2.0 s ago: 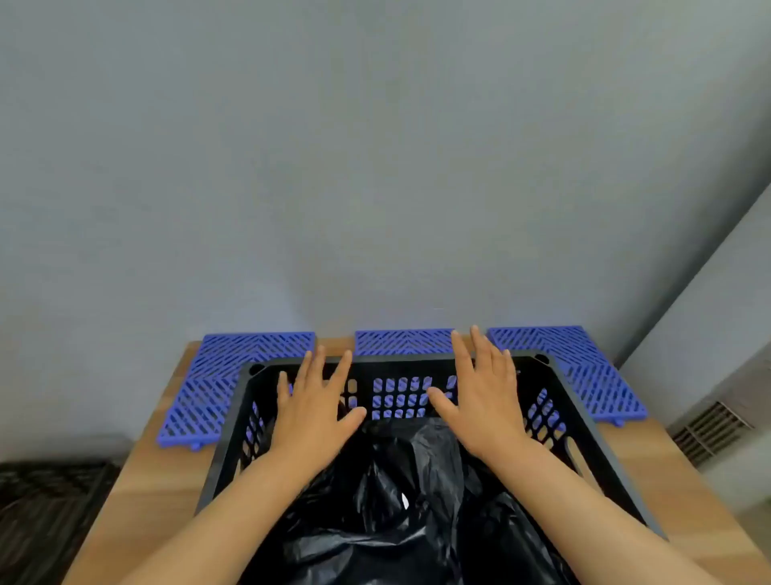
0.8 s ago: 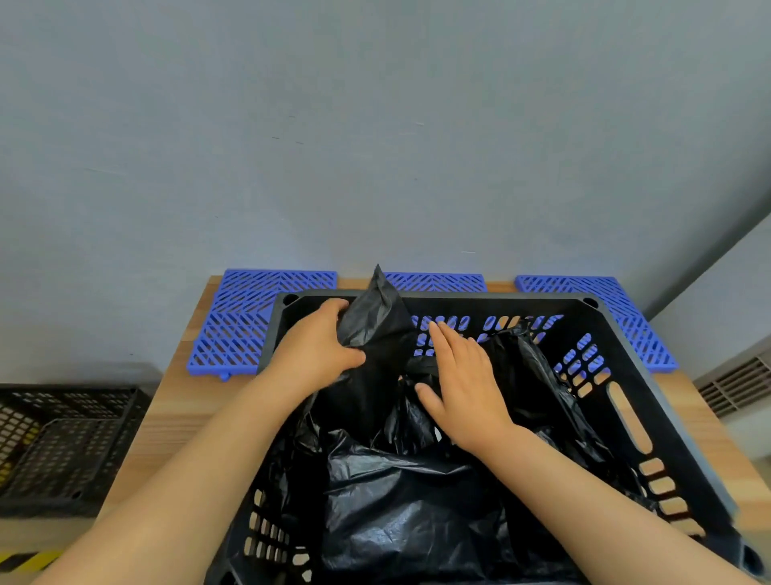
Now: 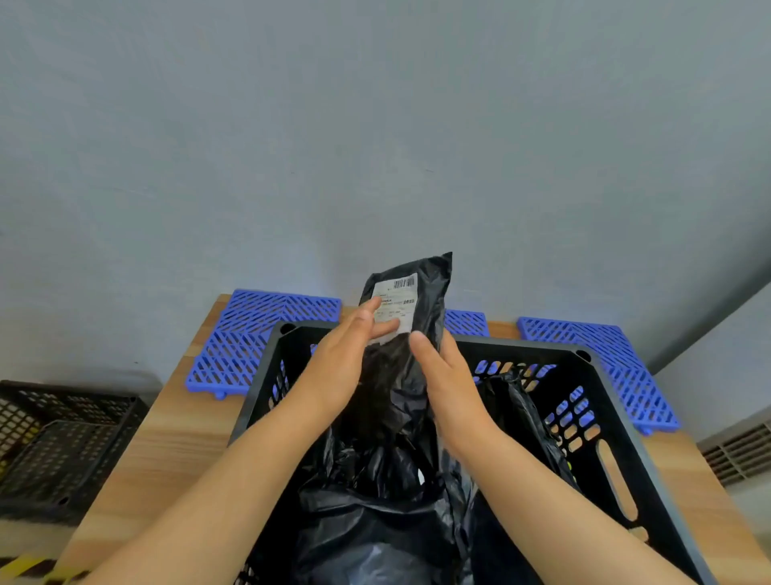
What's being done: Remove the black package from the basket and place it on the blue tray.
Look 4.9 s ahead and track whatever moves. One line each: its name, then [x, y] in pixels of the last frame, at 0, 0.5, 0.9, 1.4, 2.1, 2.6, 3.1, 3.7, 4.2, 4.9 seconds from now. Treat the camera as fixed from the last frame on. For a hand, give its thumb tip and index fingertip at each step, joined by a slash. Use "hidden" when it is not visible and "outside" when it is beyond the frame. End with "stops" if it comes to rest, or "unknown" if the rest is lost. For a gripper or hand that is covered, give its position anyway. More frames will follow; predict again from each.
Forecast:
black package with torn white label: [398, 344] [417, 349] [350, 314] [214, 278] [242, 331] stops
black package with large barcode label: [292, 457] [292, 457] [292, 457] [292, 457] [292, 457] [292, 457] [292, 457] [286, 456] [328, 444] [390, 404]
left hand: [369, 304]/[392, 296] [358, 335]/[343, 305] [320, 315]/[292, 290] [186, 276]/[175, 271] [229, 330]/[218, 304] [251, 364]/[256, 337] [252, 326]/[256, 294] [272, 362]/[288, 330] [268, 366]/[291, 341] [330, 369]/[323, 347]
right hand: [406, 331]/[408, 309] [432, 334]/[433, 316] [369, 292]/[364, 277] [278, 275]/[300, 242] [289, 288]/[313, 260] [290, 288]/[309, 264] [304, 281]/[293, 269] [270, 408]/[307, 410] [344, 424]/[345, 418] [416, 381]/[394, 376]

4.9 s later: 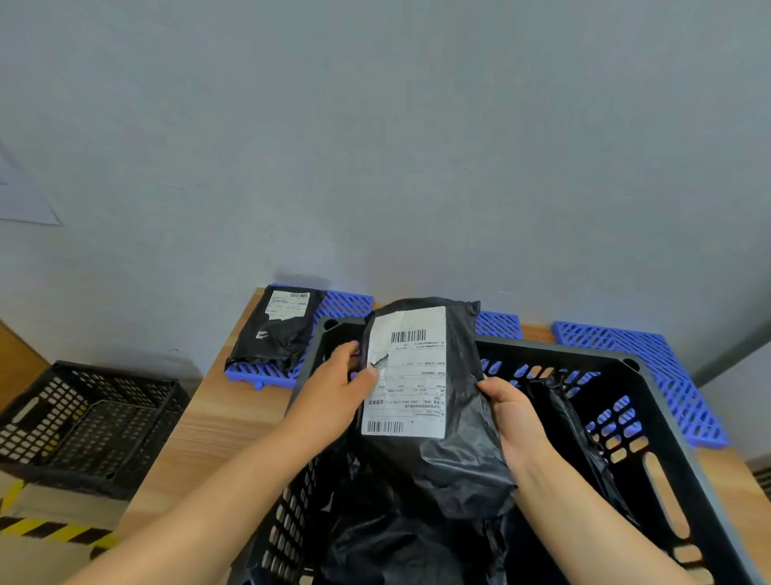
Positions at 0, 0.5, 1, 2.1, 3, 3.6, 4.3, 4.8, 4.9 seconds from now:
black package with large barcode label: [431, 404] [428, 383] [430, 294] [448, 341] [450, 333] stops
crumpled plain black package: [473, 452] [473, 452] [473, 452] [473, 452] [473, 452] [473, 452] [467, 430] [484, 369] [484, 368]
left hand: [377, 366]/[368, 344] [394, 347]/[392, 340] [400, 263]/[401, 258] [393, 278]/[398, 270] [410, 276]/[414, 273] [445, 283]/[445, 276] [462, 358]/[452, 324] [480, 370]/[457, 316] [479, 373]/[463, 331]
right hand: [465, 383]/[439, 377] [470, 359]/[464, 360] [445, 260]/[441, 270] [458, 344]/[458, 342] [453, 296]/[446, 292] [481, 408]/[487, 392] [502, 383]/[499, 378] [530, 330]/[533, 340] [534, 325]/[539, 338]

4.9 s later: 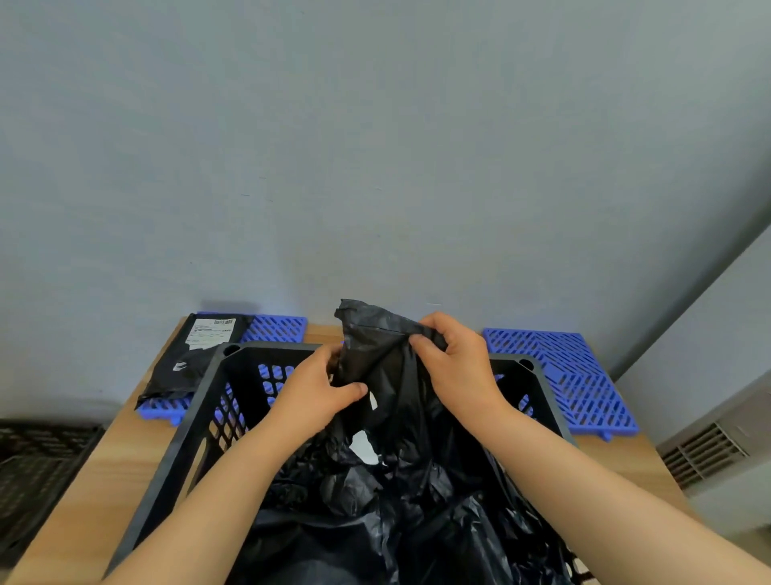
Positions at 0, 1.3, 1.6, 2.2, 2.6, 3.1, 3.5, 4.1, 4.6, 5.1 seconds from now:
crumpled plain black package: [392, 380] [414, 356] [413, 357] [527, 292] [554, 312] [528, 358] [533, 363] stops
black package with notched white label: hidden hidden hidden [467, 450] [467, 450] [467, 450] [467, 450] [467, 450] [467, 450] [441, 440]
left hand: [369, 385]/[356, 345] [382, 331]/[405, 324] [354, 331]/[400, 333] [455, 339]/[460, 324] [482, 322]/[475, 309] [482, 329]/[469, 331] [481, 328]/[471, 327] [482, 329]/[479, 348] [426, 352]/[445, 348] [373, 401]/[390, 396]
right hand: [412, 333]/[413, 346] [412, 366]/[428, 348] [431, 365]/[443, 347] [556, 297]/[573, 286] [575, 312]/[589, 308] [547, 350]/[552, 343] [562, 357]/[564, 341] [552, 328]/[536, 309] [490, 378]/[473, 363] [449, 441]/[476, 388]

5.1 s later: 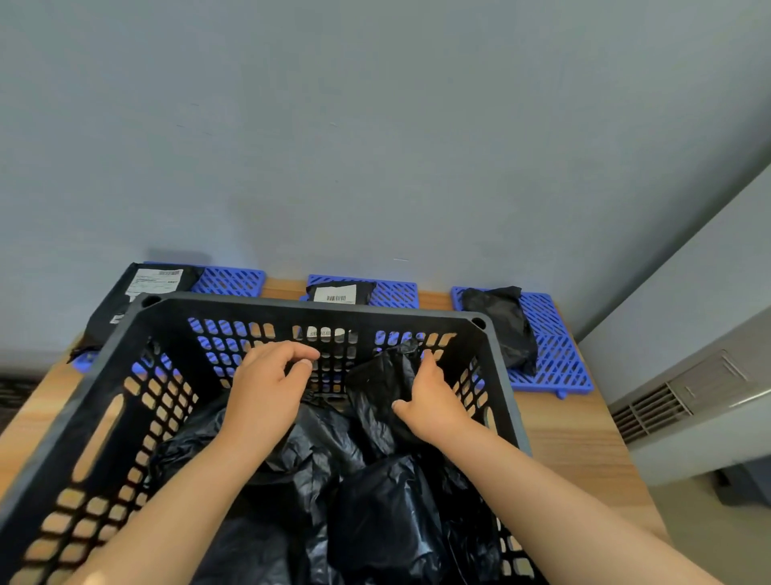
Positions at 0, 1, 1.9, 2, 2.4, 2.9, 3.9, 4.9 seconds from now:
black package with notched white label: [388, 398] [347, 349] [346, 319] [343, 318] [330, 302] [340, 224] [399, 309] [397, 297]
left hand: [304, 358]/[322, 353] [239, 314]/[308, 327] [289, 344]/[286, 315] [287, 344]/[283, 313] [283, 333]/[281, 307] [290, 244]/[302, 231] [314, 260]/[318, 266] [334, 256]/[326, 280]
right hand: [393, 399]/[427, 347] [364, 358]/[358, 323] [394, 379]/[367, 340] [386, 376]/[364, 336] [350, 346]/[355, 296] [359, 216]/[361, 223] [403, 313]/[405, 314] [434, 269]/[430, 270]

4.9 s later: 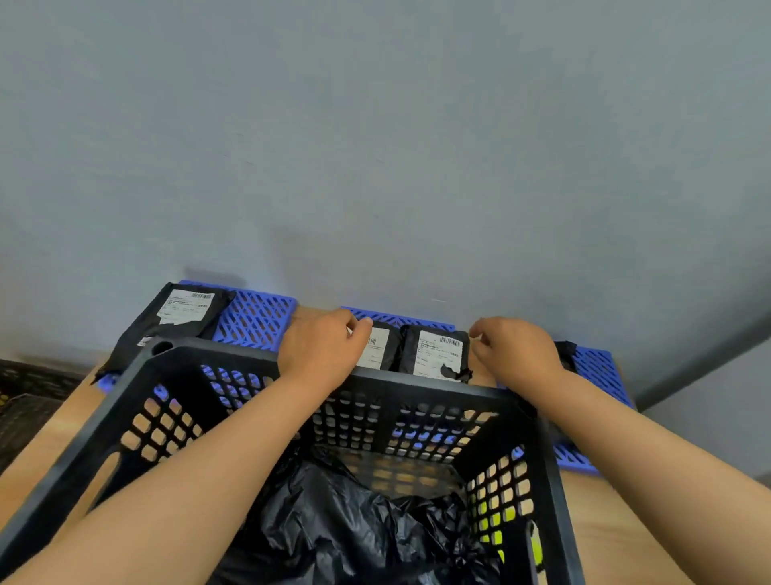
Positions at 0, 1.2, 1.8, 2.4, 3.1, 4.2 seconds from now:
black package with ripped barcode label: [337, 519] [327, 504] [319, 457] [269, 367] [312, 404] [284, 349]
left hand: [361, 313]/[350, 338] [246, 433]/[260, 386] [260, 475]/[251, 376] [206, 357]/[195, 331] [271, 477]/[301, 453] [248, 396]/[235, 361]
right hand: [476, 332]/[472, 331] [352, 492]/[360, 494] [332, 457]/[330, 457] [346, 375]/[358, 335] [353, 421]/[356, 412] [312, 362]/[307, 376]

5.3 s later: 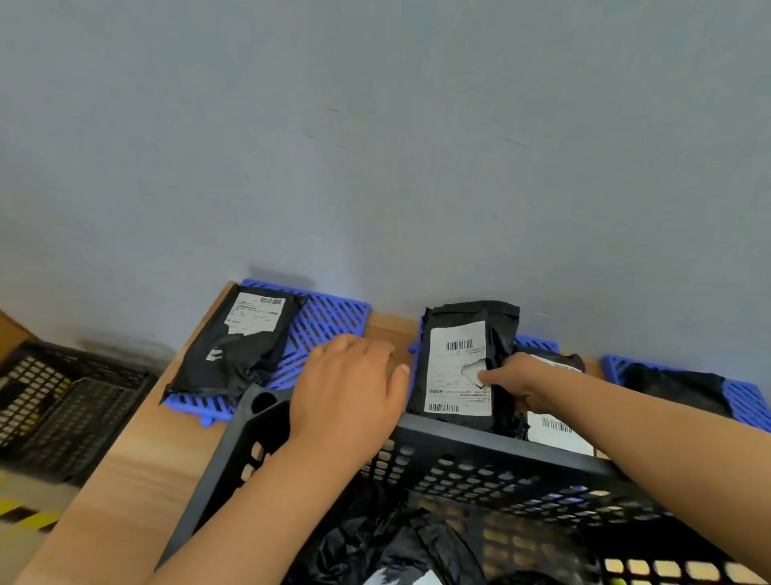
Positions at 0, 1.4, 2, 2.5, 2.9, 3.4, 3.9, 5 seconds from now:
left hand: [404, 357]/[394, 346] [358, 404]/[369, 369] [337, 455]/[352, 387] [339, 474]/[353, 393] [352, 494]/[358, 414] outside/[344, 514] outside/[389, 490] [365, 568]/[375, 499]
right hand: [476, 380]/[489, 383] [433, 498]/[421, 487] outside [377, 560]/[372, 551] [445, 554]/[447, 573] [495, 556]/[503, 576] outside outside/[475, 533]

